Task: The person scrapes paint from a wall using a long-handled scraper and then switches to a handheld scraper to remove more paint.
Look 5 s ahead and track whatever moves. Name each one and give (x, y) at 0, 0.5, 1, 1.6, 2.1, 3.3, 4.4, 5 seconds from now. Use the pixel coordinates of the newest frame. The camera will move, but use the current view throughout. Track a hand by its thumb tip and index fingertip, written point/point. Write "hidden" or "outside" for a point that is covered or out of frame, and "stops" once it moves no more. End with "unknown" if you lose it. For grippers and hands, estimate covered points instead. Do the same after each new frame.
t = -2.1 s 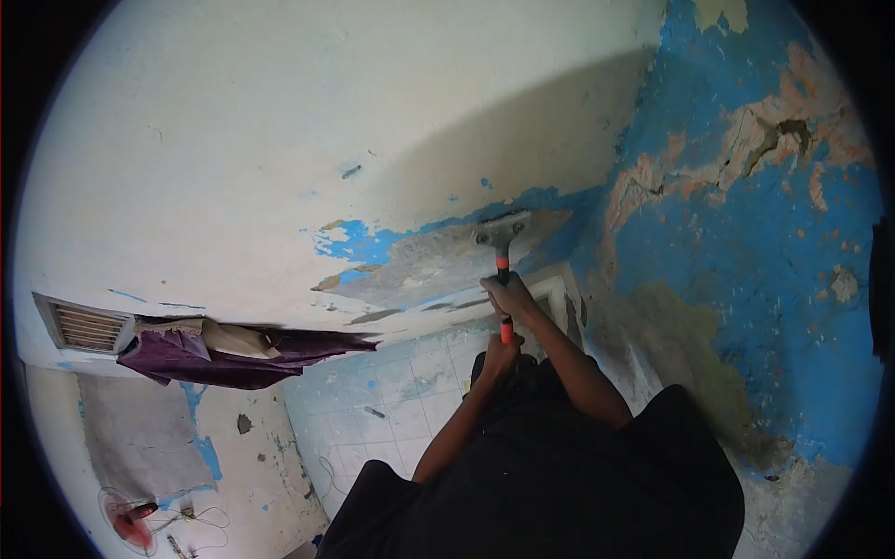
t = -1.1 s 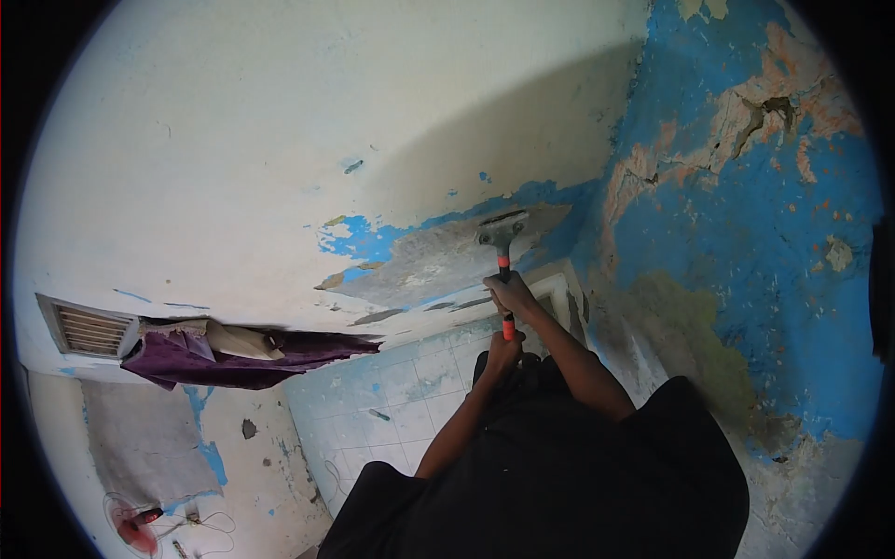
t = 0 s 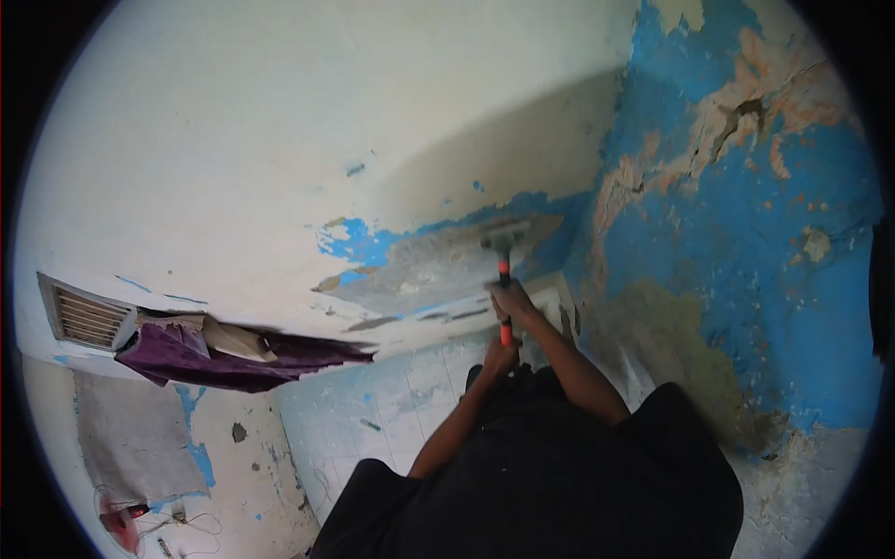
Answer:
wide-blade scraper with orange and black handle: (503, 270) (495, 280) (482, 272) (483, 276) (475, 264) (477, 278) (473, 284) (463, 290)
left hand: (518, 340)/(516, 352) (516, 349)/(513, 359) (509, 342)/(506, 352) (507, 341)/(505, 349) (503, 329)/(500, 341) (499, 333)/(500, 343) (496, 350)/(495, 360) (485, 353)/(482, 364)
right hand: (484, 284)/(497, 294) (478, 296)/(490, 307) (466, 288)/(479, 301) (467, 291)/(478, 303) (458, 277)/(470, 292) (456, 283)/(466, 301) (454, 289)/(464, 305) (444, 299)/(456, 314)

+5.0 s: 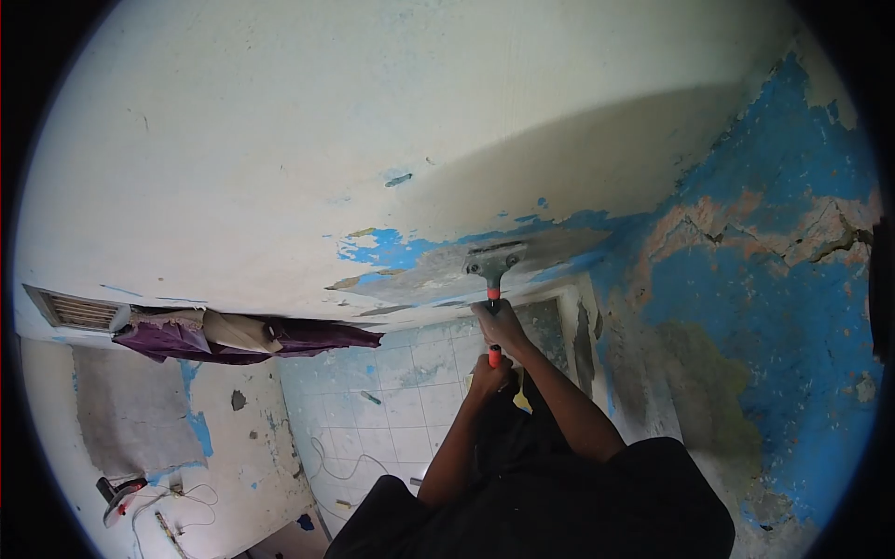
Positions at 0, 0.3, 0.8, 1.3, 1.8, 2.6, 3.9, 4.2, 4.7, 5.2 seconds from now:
left hand: (509, 363)/(505, 373) (505, 351)/(500, 360) (509, 356)/(505, 365) (512, 367)/(510, 377) (514, 363)/(511, 372) (526, 367)/(523, 380) (518, 360)/(515, 371) (519, 354)/(515, 364) (523, 357)/(519, 366) (519, 345)/(515, 355)
right hand: (475, 309)/(487, 326) (466, 292)/(481, 313) (473, 296)/(488, 316) (475, 310)/(489, 327) (481, 306)/(494, 321) (491, 309)/(506, 324) (487, 300)/(500, 316) (486, 298)/(501, 317) (486, 300)/(498, 317) (474, 292)/(488, 312)

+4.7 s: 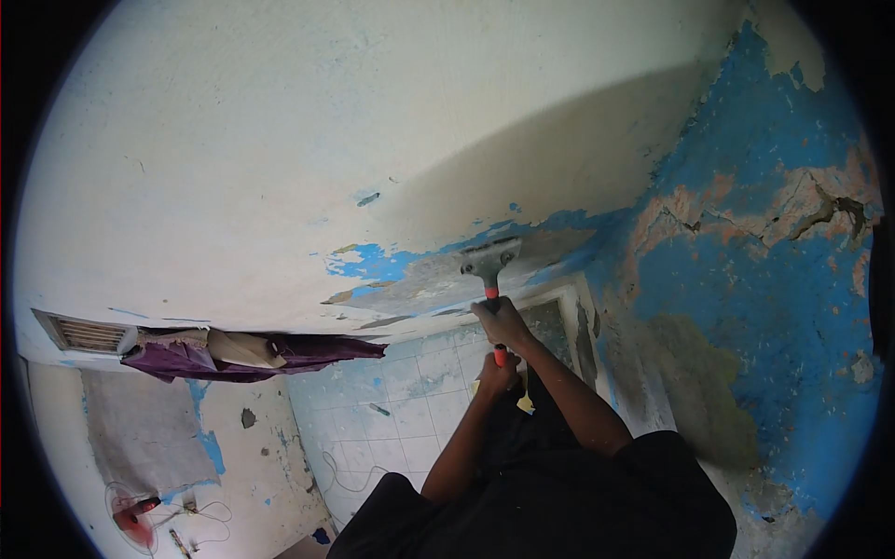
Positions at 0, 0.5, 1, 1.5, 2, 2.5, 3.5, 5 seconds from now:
wide-blade scraper with orange and black handle: (491, 293) (479, 285) (478, 288) (478, 297) (462, 302) (460, 308) (458, 305) (474, 297)
left hand: (517, 360)/(514, 369) (511, 348)/(509, 358) (512, 350)/(511, 358) (511, 365)/(508, 375) (497, 365)/(494, 373) (497, 366)/(494, 376) (481, 372)/(480, 381) (491, 370)/(486, 380)
right hand: (475, 306)/(487, 322) (460, 298)/(475, 317) (458, 301)/(475, 321) (460, 316)/(474, 331) (442, 317)/(458, 332) (444, 323)/(458, 337) (433, 321)/(447, 335) (448, 312)/(460, 330)

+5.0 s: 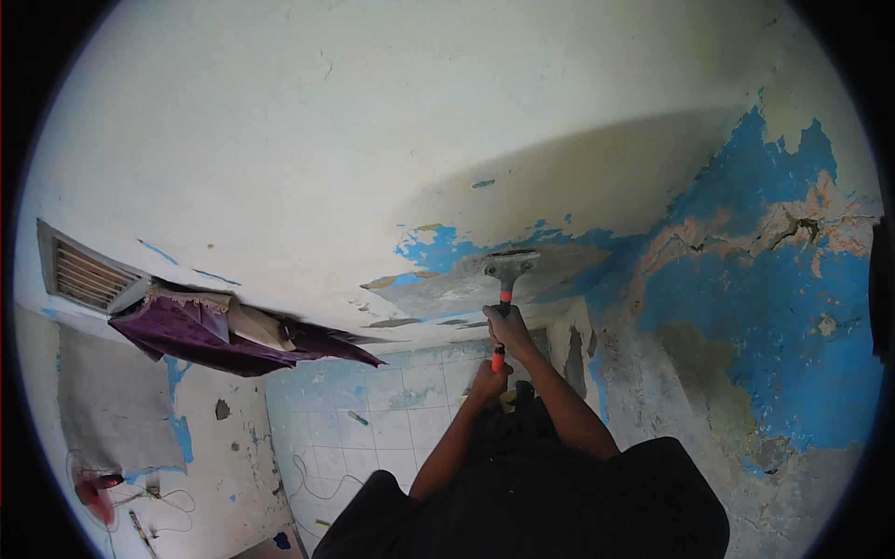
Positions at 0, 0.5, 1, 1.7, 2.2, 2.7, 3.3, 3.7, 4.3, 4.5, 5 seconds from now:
wide-blade scraper with orange and black handle: (506, 298) (504, 296) (503, 295) (500, 297) (496, 296) (489, 295) (489, 293) (484, 274) (486, 295) stops
left hand: (511, 367)/(506, 377) (511, 368)/(505, 377) (510, 366)/(505, 374) (512, 372)/(508, 380) (510, 370)/(505, 378) (504, 366)/(499, 374) (505, 360)/(499, 371) (503, 339)/(499, 349) (504, 357)/(500, 368) stops
right hand: (485, 307)/(494, 324) (483, 306)/(494, 323) (482, 304)/(490, 321) (482, 308)/(492, 325) (477, 306)/(488, 323) (469, 306)/(480, 320) (469, 302)/(482, 316) (463, 286)/(476, 304) (467, 308)/(480, 328) (467, 321)/(481, 344) (471, 324)/(483, 344)

